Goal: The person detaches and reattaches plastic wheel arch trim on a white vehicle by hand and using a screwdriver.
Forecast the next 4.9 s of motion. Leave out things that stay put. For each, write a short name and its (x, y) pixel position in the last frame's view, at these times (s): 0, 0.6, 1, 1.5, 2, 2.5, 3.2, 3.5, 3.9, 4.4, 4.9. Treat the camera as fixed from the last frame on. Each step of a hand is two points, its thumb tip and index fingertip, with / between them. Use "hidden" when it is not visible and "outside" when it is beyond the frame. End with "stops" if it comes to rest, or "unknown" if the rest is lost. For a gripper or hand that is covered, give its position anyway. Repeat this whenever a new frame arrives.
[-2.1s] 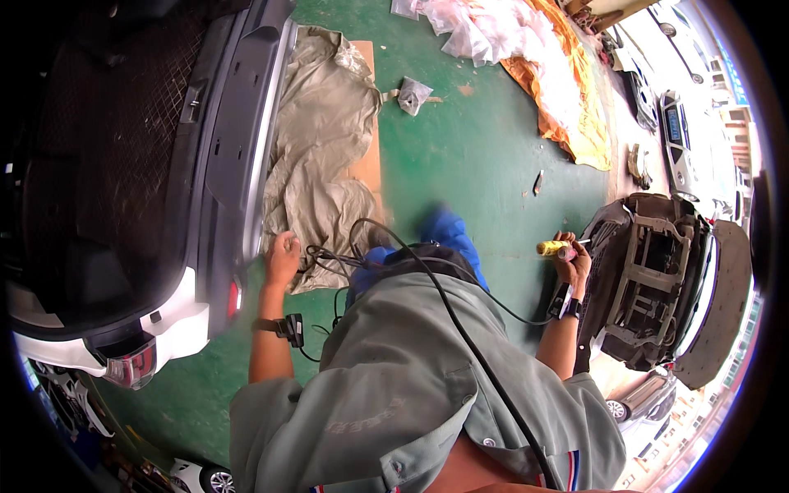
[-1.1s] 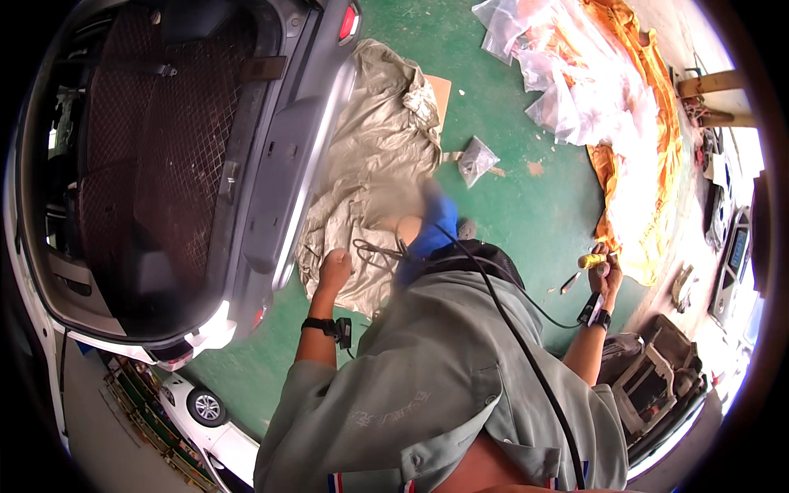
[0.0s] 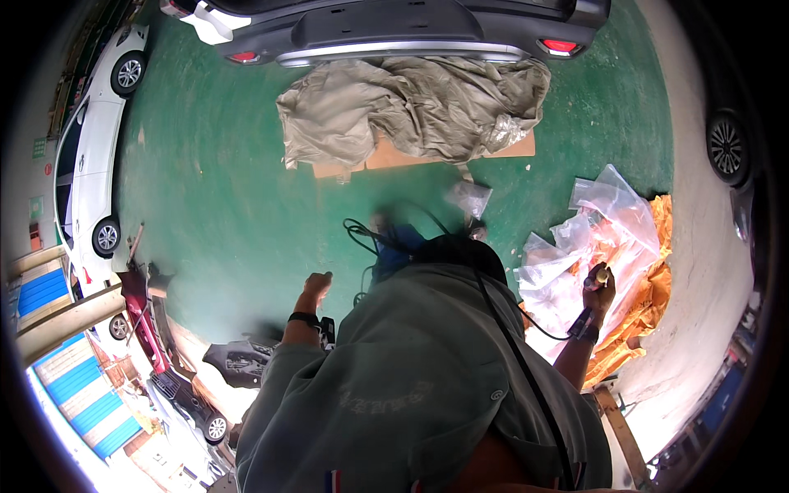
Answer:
yellow and red screwdrivers: (599, 276) (398, 217) (218, 155) (234, 123) (263, 104) (272, 94) (262, 93) (264, 90) (265, 90) (255, 98) (193, 106)
crumpled gray-beige tarp: (407, 108) (407, 108) (407, 108) (407, 108) (367, 108) (372, 108) (349, 95) (354, 100) (378, 109) (335, 92) (304, 99)
left hand: (329, 274)/(326, 280) (218, 230)/(220, 224) (221, 175)/(225, 169) (234, 121)/(240, 122) (266, 104)/(268, 103) (275, 95)/(277, 94) (265, 93)/(267, 92) (263, 88)/(265, 87) (266, 87)/(267, 85) (255, 93)/(260, 93) (192, 104)/(197, 103)
right hand: (606, 270)/(603, 263) (397, 189)/(394, 190) (214, 148)/(215, 152) (251, 101)/(253, 106) (302, 80)/(311, 75) (308, 85)/(314, 83) (277, 89)/(280, 87) (282, 90)/(286, 84) (339, 105)/(346, 104) (270, 105)/(270, 104) (212, 130)/(215, 131)

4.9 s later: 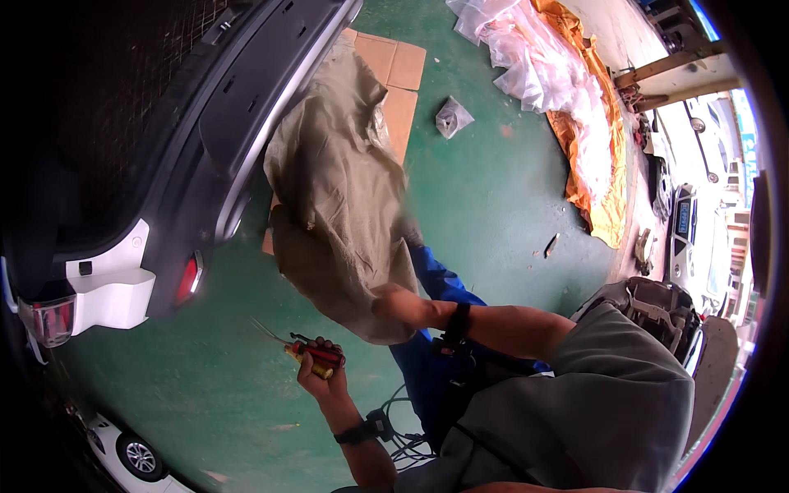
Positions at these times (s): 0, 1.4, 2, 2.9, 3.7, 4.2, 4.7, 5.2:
yellow and red screwdrivers: (308, 354) (496, 482) (490, 477) (538, 448) (438, 470) (375, 418) (368, 358) (439, 358)
crumpled gray-beige tarp: (339, 197) (575, 384) (602, 401) (597, 464) (585, 401) (603, 390) (603, 390) hidden
flattened cardboard sheet: (397, 117) (563, 361) (560, 368) (581, 402) (515, 304) (515, 304) (515, 304) hidden
left hand: (304, 356)/(305, 347) (501, 480)/(498, 472) (494, 475)/(492, 469) (545, 444)/(543, 438) (444, 465)/(440, 457) (390, 416)/(381, 401) (379, 345)/(374, 343) (428, 341)/(426, 342)
right hand: (380, 322)/(386, 315) (638, 420)/(641, 407) (649, 450)/(650, 445) (649, 468)/(649, 465) (593, 397)/(590, 395) (597, 378)/(593, 374) (630, 255)/(626, 255) (623, 149)/(619, 150)

